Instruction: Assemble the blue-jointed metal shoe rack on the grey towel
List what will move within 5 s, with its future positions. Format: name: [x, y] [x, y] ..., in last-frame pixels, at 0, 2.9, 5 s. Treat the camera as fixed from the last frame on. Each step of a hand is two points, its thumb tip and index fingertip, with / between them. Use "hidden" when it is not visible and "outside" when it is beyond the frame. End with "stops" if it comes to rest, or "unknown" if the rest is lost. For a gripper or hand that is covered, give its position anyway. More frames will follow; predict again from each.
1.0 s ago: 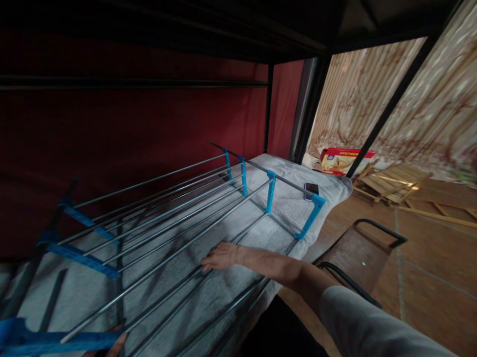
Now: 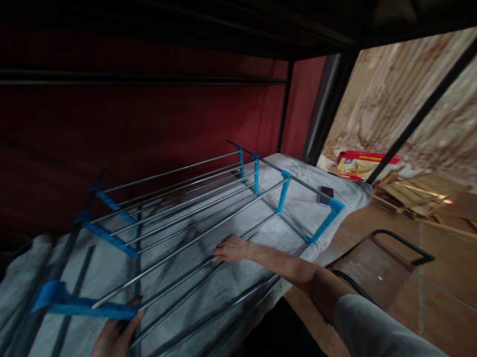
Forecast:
grey metal rod: [198, 286] [198, 286] [213, 252]

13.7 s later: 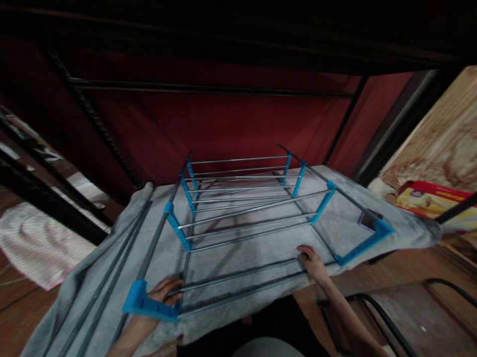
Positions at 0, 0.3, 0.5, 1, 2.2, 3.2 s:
grey metal rod: [227, 277] [225, 274] [229, 272] [222, 261] stops
left hand: [181, 294]/[182, 284] [182, 289]/[185, 283] [175, 284]/[177, 276] [188, 230]/[180, 217] [183, 217]/[179, 213] [181, 217]/[181, 215]
right hand: [304, 257]/[298, 251] [304, 257]/[296, 249] [305, 255]/[297, 244] [249, 218]/[240, 210] [249, 209]/[238, 202] [248, 210]/[238, 204]

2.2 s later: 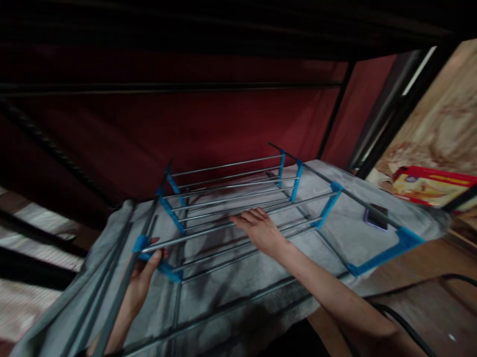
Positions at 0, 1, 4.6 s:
blue-jointed metal shoe rack: [242, 218] [251, 218] [253, 208]
left hand: [162, 251]/[158, 243] [159, 250]/[161, 246] [288, 176]/[289, 176]
right hand: [244, 227]/[231, 220] [244, 228]/[231, 222] [300, 172]/[294, 170]

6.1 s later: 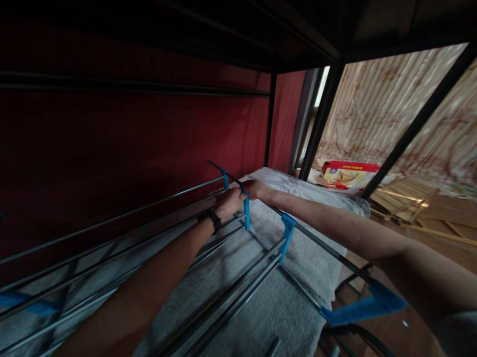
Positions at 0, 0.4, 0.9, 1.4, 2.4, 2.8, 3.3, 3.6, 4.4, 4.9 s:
blue-jointed metal shoe rack: [198, 253] [193, 253] [184, 258] [197, 255] [201, 254] [194, 256] [190, 272] [186, 286] [185, 292] [186, 291]
left hand: [245, 196]/[242, 198] [245, 197]/[241, 197] [214, 242]/[217, 236] [243, 221]/[242, 218] [244, 209]/[243, 211] [240, 220]/[239, 207] [245, 258]/[243, 242] [263, 260]/[265, 246] [265, 245]/[266, 236] [266, 247]/[269, 238]

